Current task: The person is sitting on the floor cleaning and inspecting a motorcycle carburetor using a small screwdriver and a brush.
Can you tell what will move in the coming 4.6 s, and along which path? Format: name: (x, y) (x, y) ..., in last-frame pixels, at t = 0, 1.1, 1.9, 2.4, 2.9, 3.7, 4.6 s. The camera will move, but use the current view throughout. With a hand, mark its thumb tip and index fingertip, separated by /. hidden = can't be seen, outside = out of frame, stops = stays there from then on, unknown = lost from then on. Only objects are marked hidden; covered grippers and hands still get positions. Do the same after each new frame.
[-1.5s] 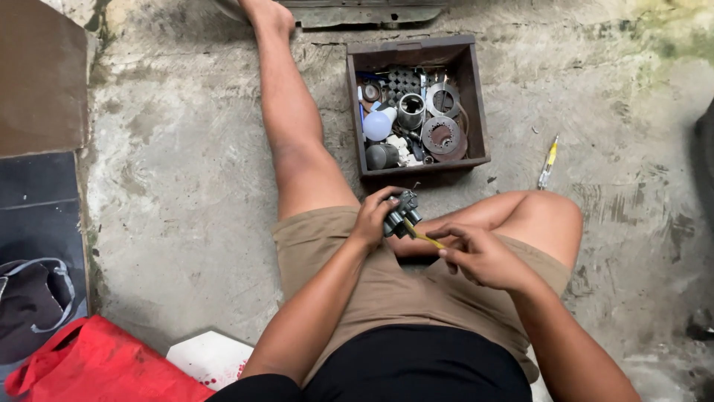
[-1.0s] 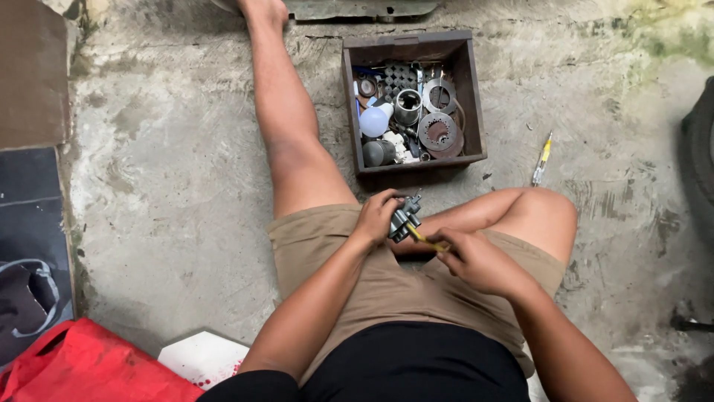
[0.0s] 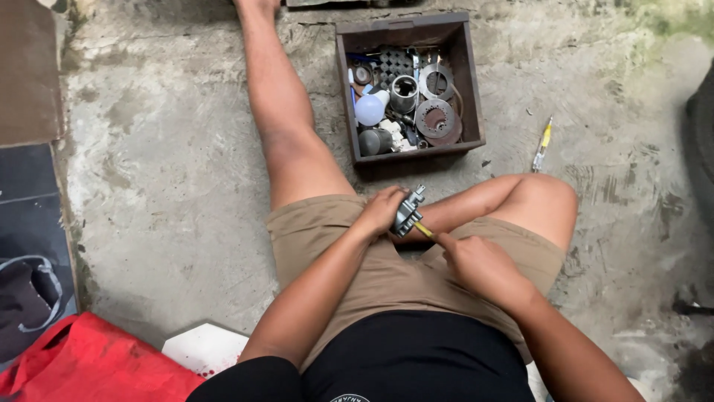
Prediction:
small yellow-handled brush: (431, 234) (437, 219) (432, 210) (456, 199) (443, 195) (427, 203) (436, 203)
left hand: (408, 192)/(413, 198) (392, 188)/(405, 182) (393, 187)/(412, 179) (396, 189)/(410, 170) (399, 188)/(415, 172) (409, 193)/(419, 178) (408, 191)/(418, 179)
right hand: (448, 255)/(444, 247) (442, 220)/(439, 214) (451, 210)/(449, 203) (465, 203)/(461, 198) (454, 199)/(450, 195) (440, 204)/(443, 199) (446, 203)/(445, 202)

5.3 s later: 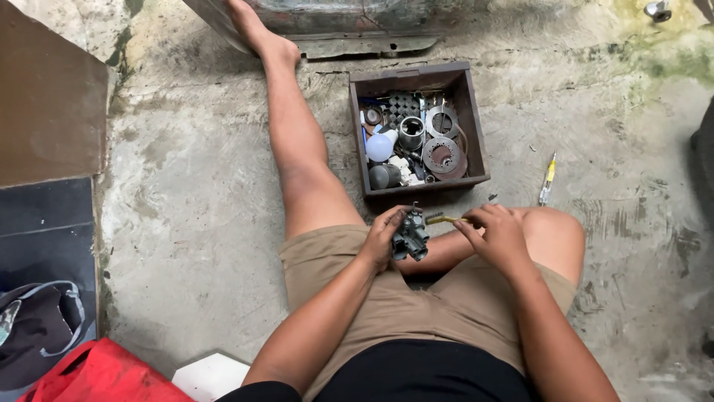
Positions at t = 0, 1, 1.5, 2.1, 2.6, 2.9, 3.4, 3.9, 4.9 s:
grey metal carburetor: (409, 234) (412, 234) (411, 231) (412, 234) (412, 232) (402, 231) (260, 301) outside outside
small yellow-handled brush: (451, 219) (443, 228) (449, 228) (451, 231) (445, 227) (437, 220) (280, 256) (186, 382) (229, 306)
left hand: (405, 212)/(419, 210) (422, 238)/(425, 213) (426, 251)/(420, 205) (436, 251)/(417, 206) (435, 251)/(411, 204) (421, 249)/(410, 209) (261, 311)/(260, 264) outside outside/(195, 372)
right hand: (456, 225)/(462, 223) (452, 227)/(458, 225) (456, 230)/(458, 229) (457, 231)/(456, 237) (453, 227)/(452, 230) (449, 222)/(449, 221) (291, 247)/(294, 241) (178, 368)/(196, 362) (244, 307)/(246, 283)

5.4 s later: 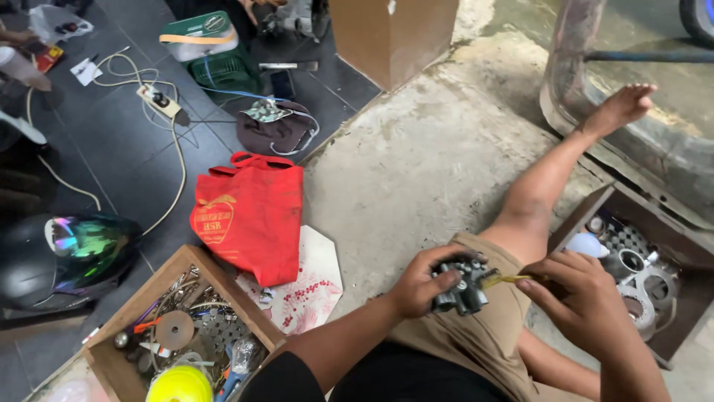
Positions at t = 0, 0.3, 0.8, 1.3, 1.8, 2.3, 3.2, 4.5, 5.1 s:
grey metal carburetor: (462, 285) (485, 293) (480, 292) (513, 298) (554, 259) (538, 252) (531, 293) (560, 346) (565, 338)
small yellow-handled brush: (510, 278) (534, 290) (537, 285) (562, 294) (586, 274) (556, 274) (593, 298) (612, 390) (573, 384)
left hand: (457, 277)/(477, 262) (490, 290)/(508, 273) (483, 289)/(498, 271) (521, 292)/(536, 281) (563, 257)/(575, 249) (546, 249)/(554, 244) (542, 271)/(559, 276) (570, 320)/(598, 336) (569, 312)/(597, 319)
right hand: (522, 287)/(524, 281) (550, 300)/(557, 293) (548, 297)/(557, 291) (574, 310)/(583, 303) (603, 286)/(613, 280) (575, 281)/(586, 281) (604, 315)/(612, 302) (612, 393)/(610, 385) (586, 386)/(592, 383)

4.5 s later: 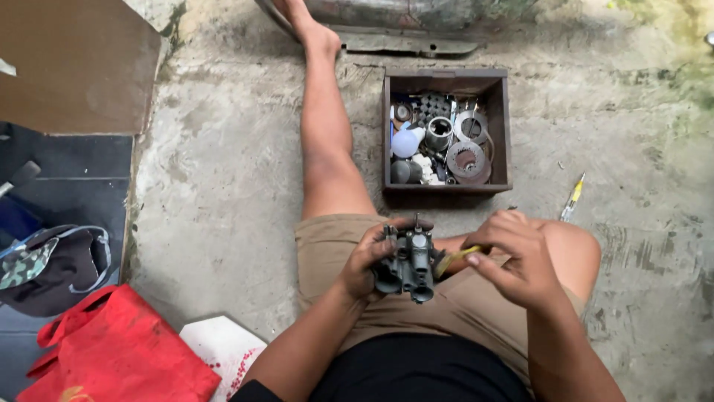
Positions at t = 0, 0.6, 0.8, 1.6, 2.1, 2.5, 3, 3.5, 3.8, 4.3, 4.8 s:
grey metal carburetor: (405, 261) (401, 256) (398, 258) (414, 235) (417, 236) (418, 240) (416, 236) (418, 236) (417, 235) (414, 233) (416, 240)
small yellow-handled brush: (461, 254) (438, 273) (452, 239) (469, 233) (457, 246) (441, 254) (453, 251) (449, 258) (446, 257) (481, 234) (444, 259)
left hand: (392, 241)/(427, 221) (385, 236)/(412, 214) (386, 236)/(408, 215) (393, 220)/(402, 202) (405, 217)/(411, 205) (426, 227)/(424, 213) (420, 219)/(420, 210) (435, 230)/(424, 216) (433, 232)/(424, 217) (431, 232)/(420, 218) (415, 218)/(415, 212)
right hand: (460, 258)/(459, 247) (444, 269)/(450, 257) (455, 251)/(460, 240) (477, 238)/(476, 233) (465, 260)/(456, 249) (453, 268)/(451, 258) (468, 270)/(467, 260) (467, 276)/(470, 270) (464, 274)/(467, 270) (490, 255)/(490, 242) (450, 263)/(443, 254)

